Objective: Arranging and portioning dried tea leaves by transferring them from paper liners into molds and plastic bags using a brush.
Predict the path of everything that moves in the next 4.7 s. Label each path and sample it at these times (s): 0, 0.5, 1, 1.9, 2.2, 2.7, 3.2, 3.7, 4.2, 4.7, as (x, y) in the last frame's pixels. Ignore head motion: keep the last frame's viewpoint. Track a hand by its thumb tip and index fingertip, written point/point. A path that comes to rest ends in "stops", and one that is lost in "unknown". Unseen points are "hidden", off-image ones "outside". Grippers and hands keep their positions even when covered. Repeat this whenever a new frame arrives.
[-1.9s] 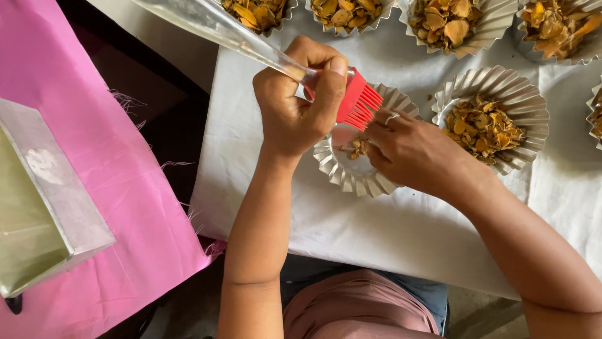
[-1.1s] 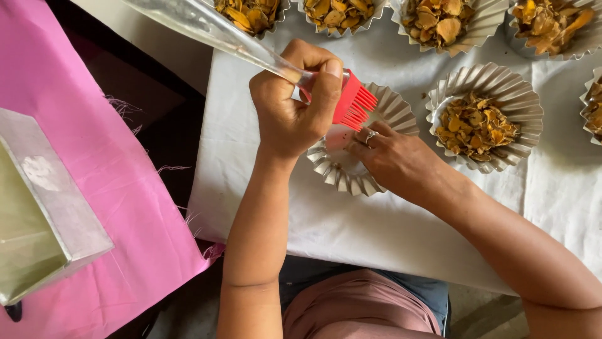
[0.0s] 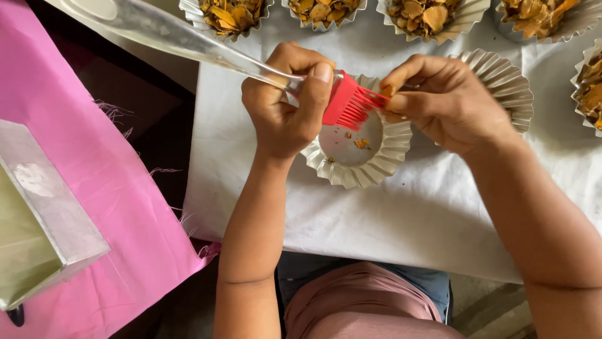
red silicone brush with clear handle: (240, 64) (242, 55) (245, 61) (230, 57) (248, 57) (225, 50) (222, 44) (234, 49) (236, 52) (219, 42)
fluted metal mold with dried leaves: (489, 92) (489, 92) (489, 92) (489, 92) (489, 92) (489, 92) (489, 92) (502, 115) (529, 147) (514, 128)
left hand: (319, 67)/(326, 77) (315, 61)/(320, 74) (306, 59)/(313, 71) (308, 58)/(313, 72) (325, 64)/(329, 78) (306, 56)/(311, 66) (309, 52)/(314, 62) (318, 53)/(318, 66) (323, 61)/(325, 74) (305, 50)/(308, 65)
right hand: (399, 104)/(392, 88) (456, 93)/(450, 86) (356, 147)/(343, 143) (355, 135)/(351, 131) (387, 95)/(391, 86) (530, 50)/(518, 41) (574, 74)/(549, 36) (483, 164)/(483, 162) (526, 189)/(526, 190) (481, 185)/(484, 156)

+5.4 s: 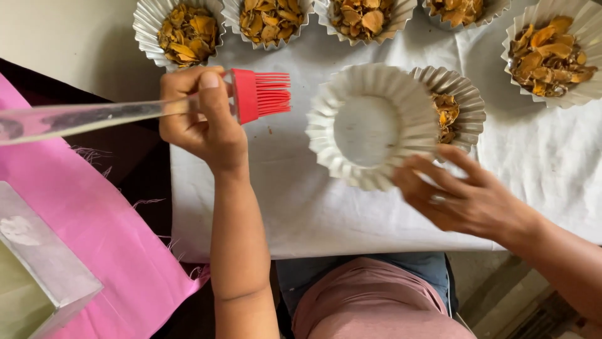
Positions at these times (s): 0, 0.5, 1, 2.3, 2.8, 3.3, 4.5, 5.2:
red silicone brush with clear handle: (141, 111) (308, 72) (421, 88) (287, 132) (306, 113) (322, 107) (302, 108) (302, 108)
empty fluted metal mold: (373, 126) hidden hidden outside outside outside hidden hidden
fluted metal mold with dried leaves: (447, 111) (447, 111) (431, 126) (307, 107) (312, 109) (302, 110) stops
small clear plastic bag: hidden hidden hidden hidden hidden hidden (434, 117) (388, 132)
left hand: (209, 74)/(220, 75) (326, 99)/(339, 80) (377, 110)/(381, 94) (259, 108)/(292, 75) (271, 101)/(307, 72) (293, 90)/(311, 58) (394, 137)/(402, 112) (364, 132)/(392, 130)

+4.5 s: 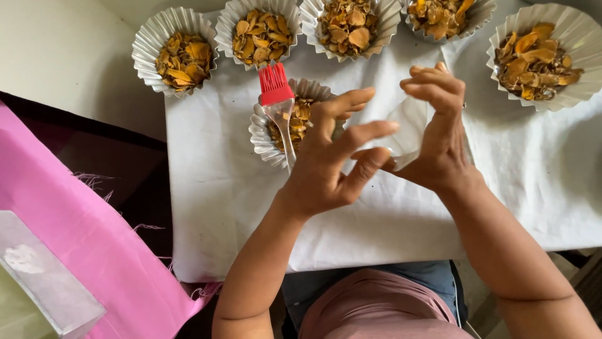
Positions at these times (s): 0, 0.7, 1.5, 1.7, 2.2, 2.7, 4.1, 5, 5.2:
fluted metal mold with dried leaves: (292, 124) (292, 124) (296, 122) (320, 129) (329, 133) stops
small clear plastic bag: (419, 127) (377, 143) (414, 99) (415, 96) (434, 85) (447, 80) (407, 102) (393, 118) (395, 115)
left hand: (380, 148)/(387, 124) (354, 144)/(379, 141) (327, 146)/(333, 141) (351, 151)/(357, 151) (349, 98)/(351, 100) (364, 101)/(360, 94) (325, 137)/(337, 124) (347, 121)/(344, 125) (352, 102)/(351, 91)
right hand: (366, 143)/(413, 92) (350, 162)/(377, 105) (375, 130)/(425, 59) (378, 126)/(425, 55) (390, 109)/(445, 42) (402, 100)/(464, 36) (379, 130)/(409, 65) (371, 167)/(389, 82) (366, 160)/(396, 76)

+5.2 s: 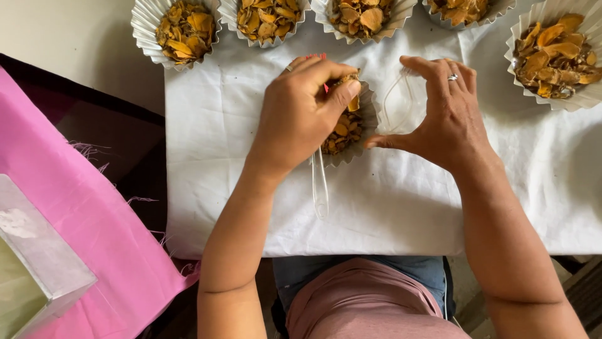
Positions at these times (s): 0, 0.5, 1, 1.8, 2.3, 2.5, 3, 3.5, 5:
red silicone brush with clear handle: (316, 153) (316, 153) (316, 153) (316, 153) (316, 153) (315, 133) (284, 96) outside (237, 1)
small clear plastic bag: (401, 104) (383, 109) (366, 108) (374, 109) (377, 107) (376, 107) (377, 107) (383, 113) (377, 117)
pinch of dried tea leaves: (350, 91) (368, 93) (350, 99) (360, 103) (363, 108) (366, 107) (369, 108) (373, 118) hidden
left hand: (357, 86)/(356, 75) (365, 79)/(366, 78) (354, 91)/(350, 92) (346, 99)/(355, 83) (355, 90)/(348, 82) (323, 101)/(305, 103) (286, 116)/(280, 102) (247, 22)/outside (336, 118)/(331, 96)
right hand: (367, 150)/(406, 63) (344, 147)/(403, 65) (338, 140)/(378, 69) (340, 136)/(384, 68) (342, 136)/(388, 65) (341, 142)/(390, 62) (344, 144)/(391, 64) (347, 153)/(392, 69) (349, 151)/(383, 70)

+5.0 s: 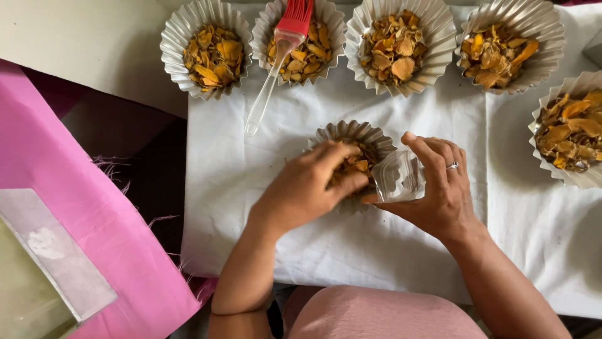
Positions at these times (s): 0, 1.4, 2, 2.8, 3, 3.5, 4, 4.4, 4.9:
small clear plastic bag: (399, 177) (398, 138) (395, 147) (390, 144) (388, 145) (394, 143) (392, 143) (392, 144) (414, 136)
left hand: (361, 180)/(357, 151) (342, 141)/(360, 137) (373, 164)/(373, 152) (365, 139)/(371, 129) (376, 140)/(379, 123) (374, 150)/(395, 147) (399, 211)/(401, 170) (395, 209)/(396, 160) (328, 171)/(345, 146)
right hand: (366, 200)/(412, 138) (385, 181)/(396, 103) (373, 191)/(394, 109) (365, 182)/(396, 103) (362, 182)/(393, 105) (370, 182)/(395, 99) (368, 181)/(390, 104) (369, 180)/(391, 105) (388, 172)/(401, 92)

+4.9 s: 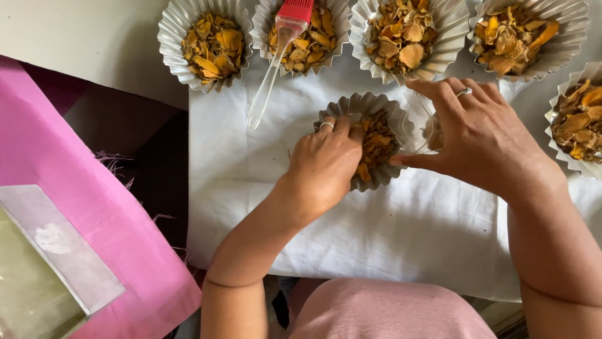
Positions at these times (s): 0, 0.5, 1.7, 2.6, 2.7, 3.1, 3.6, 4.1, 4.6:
small clear plastic bag: (423, 127) (426, 125) (407, 134) (394, 136) (394, 139) (390, 148) (386, 149) (394, 143) (395, 144)
left hand: (333, 165)/(351, 138) (325, 132)/(352, 121) (354, 147)/(351, 142) (378, 151)/(380, 129) (369, 154)/(385, 131) (358, 149)/(378, 143) (377, 152)/(374, 107) (372, 145)/(370, 108) (373, 133)/(372, 134)
right hand: (395, 165)/(410, 81) (395, 164)/(410, 78) (389, 173)/(398, 91) (373, 172)/(389, 97) (374, 169)/(389, 96) (370, 184)/(383, 104) (369, 193)/(385, 104) (369, 189)/(396, 96) (368, 189)/(397, 95)

